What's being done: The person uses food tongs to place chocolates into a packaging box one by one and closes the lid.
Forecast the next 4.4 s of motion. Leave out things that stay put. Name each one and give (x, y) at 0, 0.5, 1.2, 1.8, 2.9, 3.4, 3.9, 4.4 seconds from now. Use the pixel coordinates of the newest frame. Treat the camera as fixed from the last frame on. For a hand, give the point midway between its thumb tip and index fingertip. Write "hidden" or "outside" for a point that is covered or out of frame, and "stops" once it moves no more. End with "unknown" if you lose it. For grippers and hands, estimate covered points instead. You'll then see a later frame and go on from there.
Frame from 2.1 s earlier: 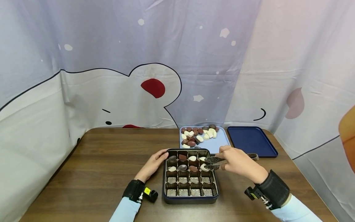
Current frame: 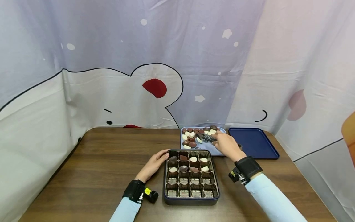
metal food tongs: (216, 141) (203, 150) (194, 171) (207, 150) (214, 144) (217, 141) (211, 158) (204, 174)
dark chocolate piece: (198, 135) (182, 147) (172, 180) stops
oval white chocolate: (200, 141) (200, 141) (200, 141) (200, 141) (200, 138) (200, 135) (190, 157) (184, 174)
right hand: (213, 140) (199, 150) (189, 173) (201, 151) (211, 142) (213, 140) (205, 159) (199, 175)

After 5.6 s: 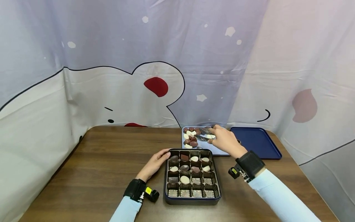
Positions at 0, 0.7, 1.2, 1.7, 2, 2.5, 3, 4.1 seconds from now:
metal food tongs: (214, 136) (207, 135) (216, 135) (222, 152) (220, 166) (221, 168) (229, 147) (230, 139)
ridged white chocolate: (194, 133) (194, 133) (199, 132) (199, 154) (197, 172) (196, 180) stops
right hand: (209, 137) (204, 135) (211, 134) (217, 154) (215, 168) (216, 169) (222, 146) (228, 139)

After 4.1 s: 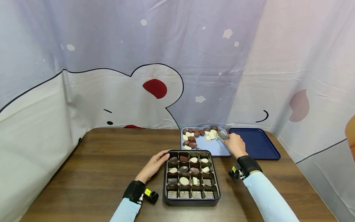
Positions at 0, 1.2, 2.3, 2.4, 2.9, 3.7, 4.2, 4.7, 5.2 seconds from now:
metal food tongs: (229, 139) (236, 156) (234, 159) (232, 153) (227, 147) (220, 145) (217, 145) (215, 144) (214, 142)
small white chocolate: (217, 136) (213, 153) (207, 182) stops
heart-shaped white chocolate: (208, 138) (208, 138) (208, 138) (208, 138) (208, 138) (207, 138) (205, 138) (203, 138) (200, 135)
right hand: (226, 140) (229, 155) (226, 158) (226, 152) (222, 146) (218, 142) (216, 144) (214, 145) (210, 140)

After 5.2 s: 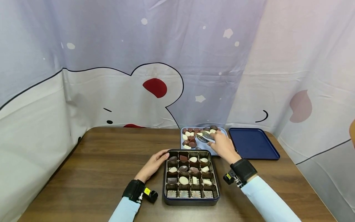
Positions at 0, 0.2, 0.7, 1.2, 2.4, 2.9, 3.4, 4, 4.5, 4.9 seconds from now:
metal food tongs: (214, 142) (209, 144) (195, 163) (192, 187) (213, 148) (227, 139) (224, 140) (226, 140) (225, 143) (214, 156)
heart-shaped white chocolate: (200, 134) (194, 139) (176, 160) (170, 185) (171, 193) stops
rectangular white chocolate: (212, 135) (212, 135) (212, 135) (212, 135) (212, 135) (212, 135) (212, 135) (213, 134) (208, 136) (195, 150)
right hand: (210, 140) (205, 143) (190, 163) (186, 187) (208, 147) (223, 136) (223, 139) (225, 139) (221, 142) (211, 156)

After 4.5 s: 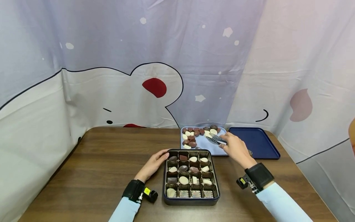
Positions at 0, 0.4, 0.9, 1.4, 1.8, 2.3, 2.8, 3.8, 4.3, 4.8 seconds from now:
metal food tongs: (225, 143) (215, 156) (207, 180) (208, 189) (207, 188) (213, 154) (213, 135) (215, 134) (214, 145) (213, 166)
rectangular white chocolate: (209, 136) (195, 150) (187, 179) (185, 189) (184, 194) stops
oval brown chocolate: (197, 133) (197, 133) (197, 133) (197, 133) (197, 133) (197, 133) (197, 133) (200, 132) (195, 143) (192, 172)
right hand: (221, 142) (211, 156) (204, 181) (203, 191) (202, 189) (207, 154) (210, 137) (211, 134) (209, 145) (206, 170)

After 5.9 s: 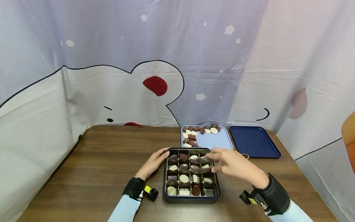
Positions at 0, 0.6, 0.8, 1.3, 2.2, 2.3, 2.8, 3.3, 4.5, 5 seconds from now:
metal food tongs: (216, 163) (226, 131) (226, 132) (224, 135) (231, 136) (231, 136) (228, 157) (228, 176) (236, 156) (231, 165)
oval white chocolate: (214, 130) (214, 130) (214, 130) (214, 130) (214, 129) (213, 131) (207, 158) (210, 185) (209, 191) (209, 191)
right hand: (209, 164) (222, 129) (224, 131) (223, 135) (226, 135) (226, 136) (223, 159) (226, 181) (232, 155) (229, 165)

